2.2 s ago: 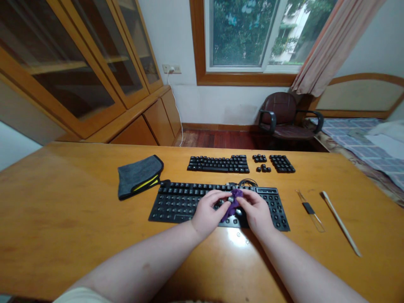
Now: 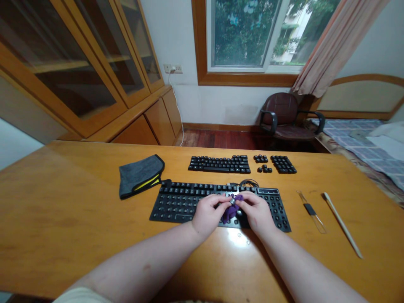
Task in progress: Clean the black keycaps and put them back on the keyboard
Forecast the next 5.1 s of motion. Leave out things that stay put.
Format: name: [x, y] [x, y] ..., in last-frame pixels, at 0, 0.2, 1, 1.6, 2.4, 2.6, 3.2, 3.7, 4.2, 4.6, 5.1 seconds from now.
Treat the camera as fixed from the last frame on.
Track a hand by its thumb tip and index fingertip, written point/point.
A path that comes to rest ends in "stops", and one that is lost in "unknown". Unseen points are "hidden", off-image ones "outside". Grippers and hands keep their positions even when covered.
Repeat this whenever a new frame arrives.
black keycap: [232, 201] [233, 200] [232, 203] [233, 203] [230, 198] [229, 197] [213, 187] stops
left hand: [228, 203]/[232, 200] [230, 205]/[231, 198] [232, 208]/[231, 203] [233, 209]/[232, 202] [232, 205]/[231, 196] [230, 202]/[231, 190] [212, 190]/[216, 186] [213, 185]/[217, 185] [214, 186]/[216, 187] [216, 193]/[218, 192] [215, 192]/[217, 191]

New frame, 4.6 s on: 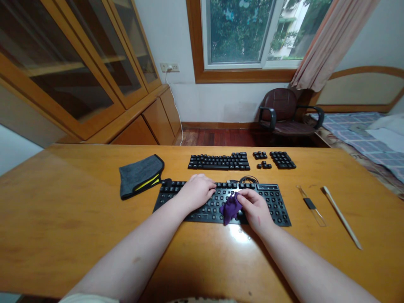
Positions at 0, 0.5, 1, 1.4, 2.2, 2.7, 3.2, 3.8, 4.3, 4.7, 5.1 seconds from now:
purple cleaning cloth: [231, 209] [231, 209] [231, 209] [231, 209] [231, 209] [231, 208] [239, 208] [241, 207] [241, 206] [241, 207] [238, 199]
left hand: [215, 190]/[218, 189] [215, 189]/[217, 188] [216, 192]/[217, 191] [215, 192]/[215, 192] [217, 203]/[216, 200] [215, 203]/[214, 197] [221, 193]/[221, 182] [229, 155]/[229, 153] [234, 153]/[232, 154] [234, 148]/[232, 147] [234, 162]/[235, 160]
right hand: [237, 197]/[236, 197] [238, 197]/[237, 197] [237, 197]/[237, 197] [237, 197]/[237, 198] [237, 197]/[237, 197] [237, 197]/[236, 198] [247, 193]/[244, 194] [249, 191]/[245, 193] [247, 192]/[244, 193] [247, 192]/[244, 193] [249, 190]/[246, 187]

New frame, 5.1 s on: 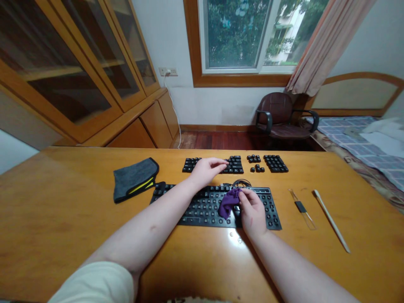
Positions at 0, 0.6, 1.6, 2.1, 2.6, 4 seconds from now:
black keycap: [227, 164] [221, 193] [223, 199] stops
left hand: [226, 166]/[228, 164] [219, 195]/[222, 191] [223, 203]/[223, 200] [223, 201]/[223, 198] stops
right hand: [240, 194]/[238, 191] [227, 202]/[227, 191] [229, 202]/[226, 200] [227, 203]/[224, 198] [230, 200]/[227, 199] [226, 202]/[223, 197]

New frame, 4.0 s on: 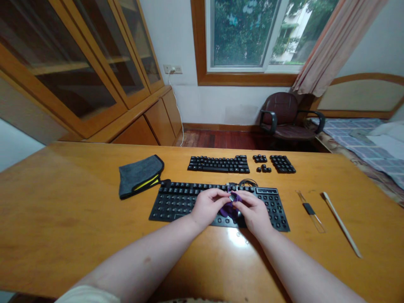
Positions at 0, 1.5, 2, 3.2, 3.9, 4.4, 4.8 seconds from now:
black keycap: [232, 197] [231, 196] [229, 196] [232, 201] [229, 193] [218, 180] [220, 185]
left hand: [230, 199]/[230, 197] [229, 200]/[231, 191] [229, 201]/[229, 196] [231, 204]/[233, 199] [228, 197]/[231, 191] [219, 184]/[218, 181] [219, 187]/[222, 183]
right hand: [234, 202]/[230, 196] [236, 199]/[233, 199] [237, 199]/[231, 200] [236, 200]/[233, 198] [241, 196]/[239, 194] stops

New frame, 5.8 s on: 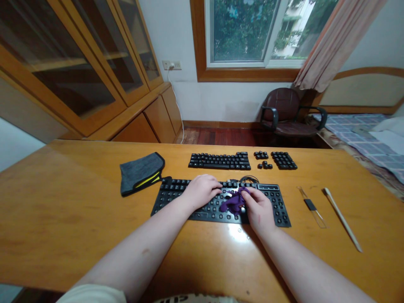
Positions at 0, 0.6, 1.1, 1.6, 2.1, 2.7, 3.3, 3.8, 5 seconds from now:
black keycap: [238, 153] [238, 153] [238, 153] [238, 153] [238, 153] [238, 153] [238, 153] [238, 152] [230, 193]
left hand: [222, 191]/[223, 188] [220, 189]/[220, 189] [223, 193]/[219, 192] [224, 197]/[219, 196] [218, 203]/[220, 191] [226, 169]/[226, 171] [238, 151]/[236, 152] [239, 154]/[237, 154] [227, 197]/[228, 191]
right hand: [243, 192]/[240, 191] [242, 193]/[240, 191] [242, 192]/[240, 190] [242, 193]/[240, 191] [243, 193]/[240, 191] [242, 193]/[238, 192] [242, 193]/[238, 194] [242, 193]/[239, 193] [236, 199]/[232, 193]

